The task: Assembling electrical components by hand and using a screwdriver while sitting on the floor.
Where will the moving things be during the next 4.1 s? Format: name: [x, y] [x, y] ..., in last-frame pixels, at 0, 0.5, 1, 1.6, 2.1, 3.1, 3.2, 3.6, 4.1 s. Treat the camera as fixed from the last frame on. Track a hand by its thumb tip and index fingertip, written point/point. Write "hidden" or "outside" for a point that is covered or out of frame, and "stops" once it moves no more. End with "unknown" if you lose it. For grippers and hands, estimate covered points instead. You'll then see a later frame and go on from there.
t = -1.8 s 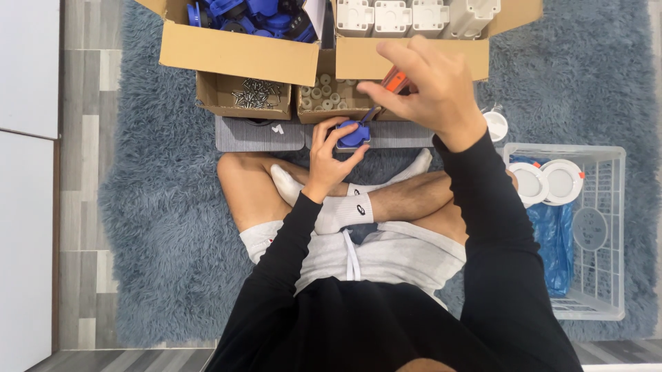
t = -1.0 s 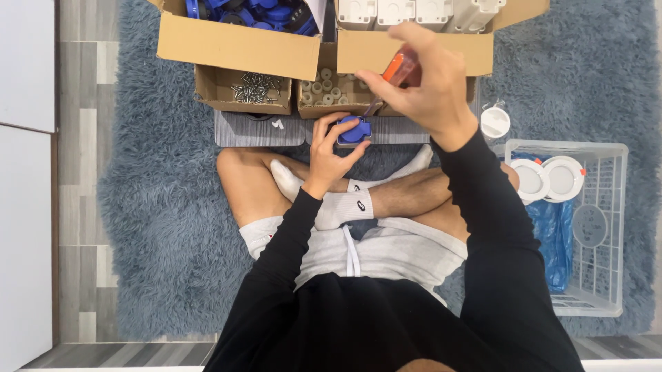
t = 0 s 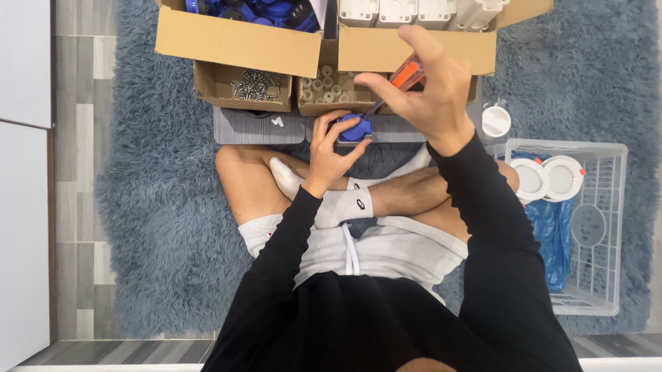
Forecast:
orange-handled screwdriver: [397, 84] [393, 86] [396, 86] [419, 78] [306, 80] [360, 87] [365, 87] [376, 92] [401, 117]
left hand: [367, 142]/[357, 121] [367, 142]/[357, 121] [367, 142]/[357, 121] [368, 140]/[358, 120] [367, 147]/[353, 132] [274, 85]/[273, 77] [273, 84]/[274, 77] [268, 83]/[273, 81] [288, 114]/[290, 108]
right hand: [360, 73]/[406, 27] [389, 93]/[390, 47] [392, 87]/[398, 47] [408, 73]/[448, 34] [316, 91]/[332, 65] [375, 89]/[405, 75] [380, 89]/[411, 76] [397, 93]/[428, 82] [424, 119]/[458, 107]

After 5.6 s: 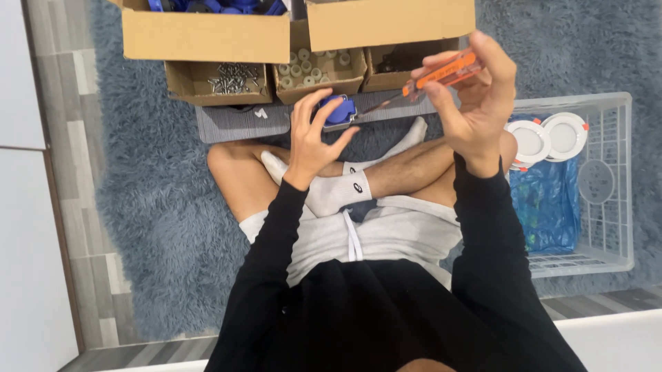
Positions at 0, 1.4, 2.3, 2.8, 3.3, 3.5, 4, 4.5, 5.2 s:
orange-handled screwdriver: [425, 85] [392, 80] [393, 75] [378, 78] [388, 80] [384, 84] [381, 79] [378, 75] [376, 81]
right hand: [425, 86]/[474, 41] [363, 80]/[405, 26] [356, 70]/[397, 22] [380, 92]/[380, 26] [359, 76]/[387, 26] [397, 101]/[380, 23] [354, 79]/[380, 36] [379, 85]/[368, 28] [342, 85]/[372, 35]

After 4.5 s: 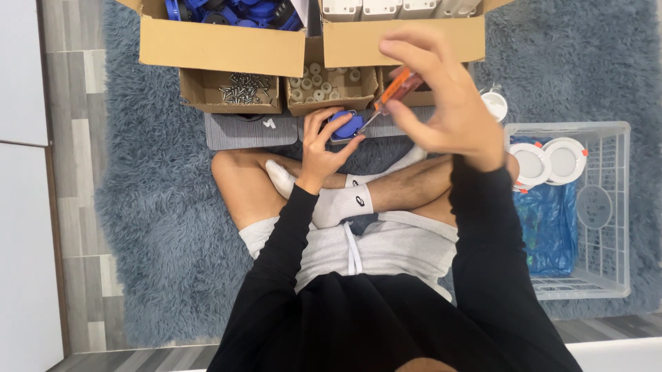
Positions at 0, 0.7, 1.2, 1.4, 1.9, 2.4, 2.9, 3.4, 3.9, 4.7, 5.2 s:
orange-handled screwdriver: [391, 94] [389, 99] [384, 103] [387, 102] [384, 110] [381, 103] [371, 88] [299, 88] [310, 81] [364, 83] [383, 106]
small metal screw: hidden hidden hidden hidden hidden hidden hidden hidden hidden [266, 87] [286, 108]
left hand: [360, 137]/[350, 117] [359, 137]/[350, 118] [360, 137]/[350, 117] [360, 137]/[350, 117] [359, 138]/[350, 117] [360, 137]/[350, 117] [363, 134]/[353, 116] [360, 141]/[347, 116] [268, 109]/[256, 91] [265, 93]/[264, 82] [278, 109]/[275, 104]
right hand: [391, 103]/[385, 50] [356, 101]/[388, 57] [381, 119]/[379, 75] [368, 100]/[387, 63] [393, 124]/[376, 76] [367, 114]/[387, 70] [383, 86]/[423, 57] [308, 98]/[314, 74] [320, 90]/[339, 63] [385, 88]/[415, 70] [417, 107]/[441, 95]

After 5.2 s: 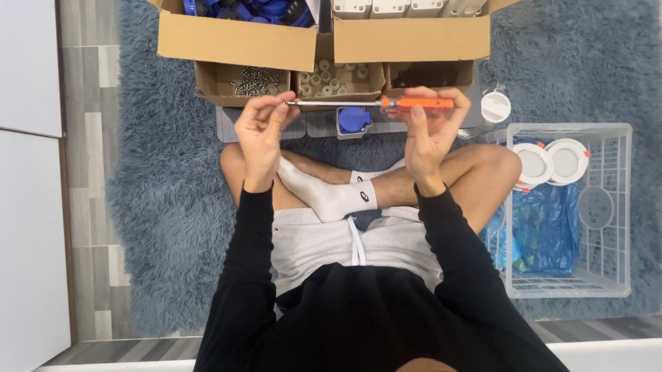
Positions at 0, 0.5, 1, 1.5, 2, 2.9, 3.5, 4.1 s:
orange-handled screwdriver: [387, 103] [403, 142] [373, 157] [310, 140] [312, 116] [333, 102] [337, 104] [336, 98]
small metal screw: [290, 103] [312, 142] [324, 154] [340, 170] [345, 139] hidden hidden hidden
left hand: [283, 105]/[279, 100] [313, 142]/[313, 138] [365, 177]/[365, 152] [324, 147]/[292, 113] [329, 122]/[287, 95] [348, 104]/[338, 69] [354, 111]/[342, 74] [352, 105]/[338, 72]
right hand: [420, 105]/[445, 93] [432, 144]/[460, 132] [358, 167]/[380, 132] [362, 144]/[381, 111] [357, 147]/[370, 120] [356, 145]/[368, 116] stops

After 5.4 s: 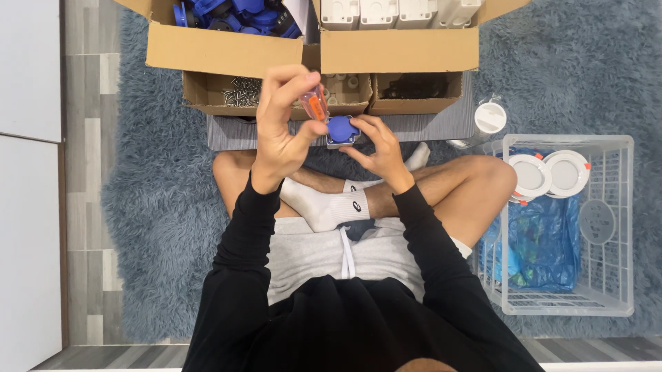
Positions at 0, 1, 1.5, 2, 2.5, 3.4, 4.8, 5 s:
left hand: [327, 118]/[319, 80] [343, 124]/[331, 87] [333, 113]/[326, 83] [333, 112]/[324, 82] [326, 108]/[321, 77] [314, 109]/[324, 73] [327, 115]/[327, 86] [340, 120]/[328, 89]

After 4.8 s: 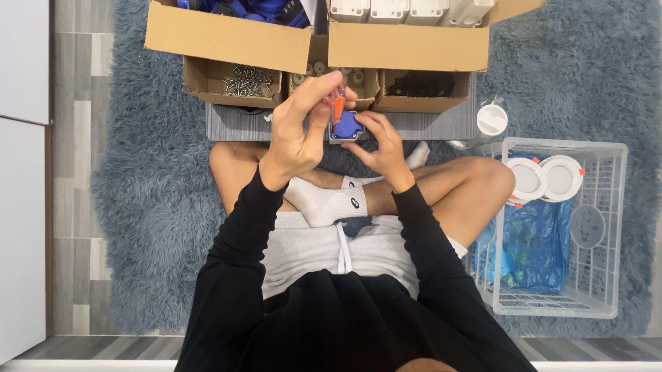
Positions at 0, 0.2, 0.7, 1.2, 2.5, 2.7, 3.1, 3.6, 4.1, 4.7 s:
orange-handled screwdriver: [337, 107] [334, 103] [337, 111] [337, 112] [337, 113] [342, 117] [183, 113] [167, 106] [174, 96] [174, 159]
left hand: [336, 108]/[339, 78] [349, 114]/[340, 80] [337, 109]/[340, 83] [339, 114]/[341, 86] [351, 130]/[342, 85] [344, 131]/[353, 93] [226, 108]/[116, 108] [186, 100]/[126, 112] [184, 91]/[127, 104] [176, 148]/[80, 185]
right hand: [344, 145]/[357, 116] [343, 145]/[358, 116] [344, 146]/[358, 117] [345, 146]/[359, 118] [348, 145]/[359, 118] [348, 146]/[360, 119] [347, 152]/[360, 124] [346, 154]/[360, 128] [353, 153]/[367, 126] [341, 153]/[341, 130]

